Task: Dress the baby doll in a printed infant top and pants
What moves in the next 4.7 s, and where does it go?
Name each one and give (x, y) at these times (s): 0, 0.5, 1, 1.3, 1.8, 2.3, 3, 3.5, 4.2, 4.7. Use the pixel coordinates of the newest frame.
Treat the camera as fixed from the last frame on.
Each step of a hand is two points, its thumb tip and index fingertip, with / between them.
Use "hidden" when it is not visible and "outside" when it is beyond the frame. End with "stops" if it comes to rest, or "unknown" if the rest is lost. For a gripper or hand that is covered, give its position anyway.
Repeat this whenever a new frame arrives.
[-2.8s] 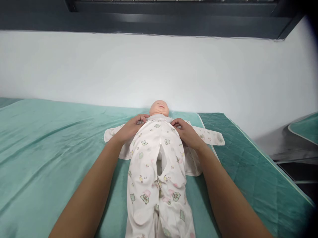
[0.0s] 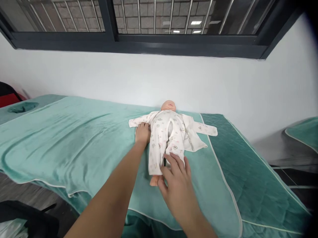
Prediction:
left hand: (148, 128)/(150, 126) (148, 128)/(150, 127) (148, 128)/(150, 127) (148, 128)/(150, 127) (148, 127)/(149, 127) (149, 127)/(149, 127) (148, 128)/(149, 127) (152, 136)/(155, 134) (161, 136)/(163, 130) (154, 142)/(153, 145)
right hand: (163, 175)/(159, 173) (184, 178)/(182, 169) (181, 185)/(178, 182) (168, 181)/(165, 174) (167, 183)/(164, 185) (164, 179)/(158, 171) (177, 163)/(173, 163) (182, 147)/(177, 146) (174, 145)/(171, 144) unknown

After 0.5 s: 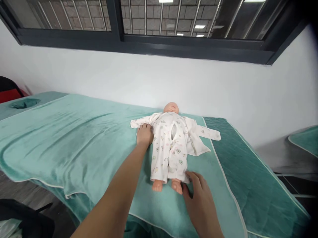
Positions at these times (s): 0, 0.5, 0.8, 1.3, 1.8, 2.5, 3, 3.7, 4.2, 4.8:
left hand: (150, 129)/(151, 129) (150, 129)/(152, 128) (150, 129)/(151, 128) (150, 129)/(151, 128) (150, 129)/(151, 128) (150, 129)/(151, 128) (154, 138)/(157, 136) (163, 138)/(165, 132) (156, 144)/(155, 148) (144, 138)/(143, 135)
right hand: (187, 183)/(185, 174) (184, 192)/(182, 188) (171, 186)/(168, 179) (170, 188)/(167, 191) (167, 184)/(160, 175) (181, 168)/(177, 168) (184, 151)/(179, 150) (177, 148)/(173, 147) unknown

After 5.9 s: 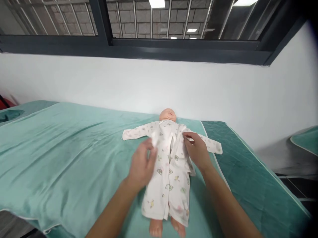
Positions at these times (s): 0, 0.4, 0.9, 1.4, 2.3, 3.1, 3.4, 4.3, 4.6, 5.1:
white printed infant top: (168, 138) (167, 142) (168, 145) stops
left hand: (152, 151)/(152, 151) (151, 131)/(152, 132) (167, 117)/(168, 118) (165, 118)/(166, 119) (169, 121)/(170, 121) (168, 123)/(169, 120) (167, 123)/(169, 121) (163, 125)/(170, 124) (163, 127)/(169, 125) (167, 129)/(167, 131)
right hand: (186, 138)/(183, 134) (178, 128)/(175, 126) (178, 129)/(175, 126) (172, 124)/(173, 127) (173, 121)/(169, 121) (170, 124)/(169, 123) (171, 125)/(170, 125) (172, 129)/(169, 125) (175, 130)/(173, 126) (170, 133)/(173, 134)

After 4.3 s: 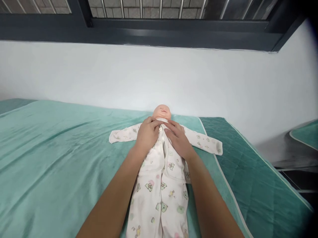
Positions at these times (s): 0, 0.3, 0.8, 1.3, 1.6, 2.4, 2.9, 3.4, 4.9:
left hand: (156, 125)/(164, 123) (156, 127)/(163, 125) (161, 130)/(161, 132) (162, 130)/(164, 134) (161, 130)/(163, 133) (163, 132)/(164, 136) (161, 132)/(164, 128) (162, 140)/(160, 143) (163, 145)/(160, 145)
right hand: (166, 129)/(163, 124) (170, 131)/(167, 126) (164, 135)/(168, 136) (168, 132)/(167, 133) (166, 132)/(165, 130) (162, 138)/(163, 133) (165, 144)/(168, 138) (171, 147)/(175, 153) (165, 137)/(165, 144)

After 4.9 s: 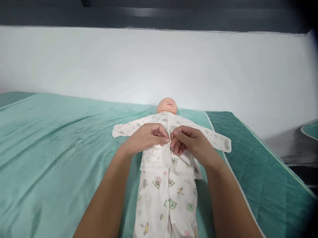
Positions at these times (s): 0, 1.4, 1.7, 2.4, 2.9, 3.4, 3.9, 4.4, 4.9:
left hand: (171, 140)/(167, 140) (167, 141)/(169, 138) (167, 142)/(169, 138) (155, 120)/(156, 120) (145, 129)/(151, 123) (115, 137)/(118, 126) (109, 141)/(114, 128) (110, 139)/(115, 129) (113, 135)/(117, 127)
right hand: (174, 131)/(173, 139) (171, 139)/(172, 139) (171, 139)/(171, 139) (181, 127)/(180, 128) (173, 137)/(170, 123) (222, 150)/(224, 142) stops

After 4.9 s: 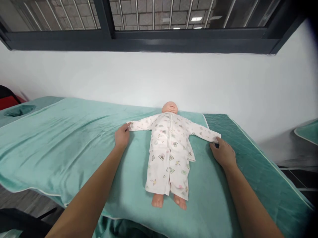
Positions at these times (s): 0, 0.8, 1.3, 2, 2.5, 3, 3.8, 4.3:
left hand: (129, 128)/(131, 123) (128, 127)/(129, 122) (126, 126)/(128, 123) (137, 158)/(138, 153) (148, 191)/(152, 187) (163, 202)/(167, 192) (174, 210)/(179, 207) (162, 201)/(170, 193)
right hand: (212, 143)/(216, 137) (217, 142)/(221, 137) (176, 195)/(175, 186) (173, 197)/(171, 199) (170, 201)/(167, 199) (191, 202)/(189, 189) (196, 214)/(196, 215) (201, 207)/(196, 195)

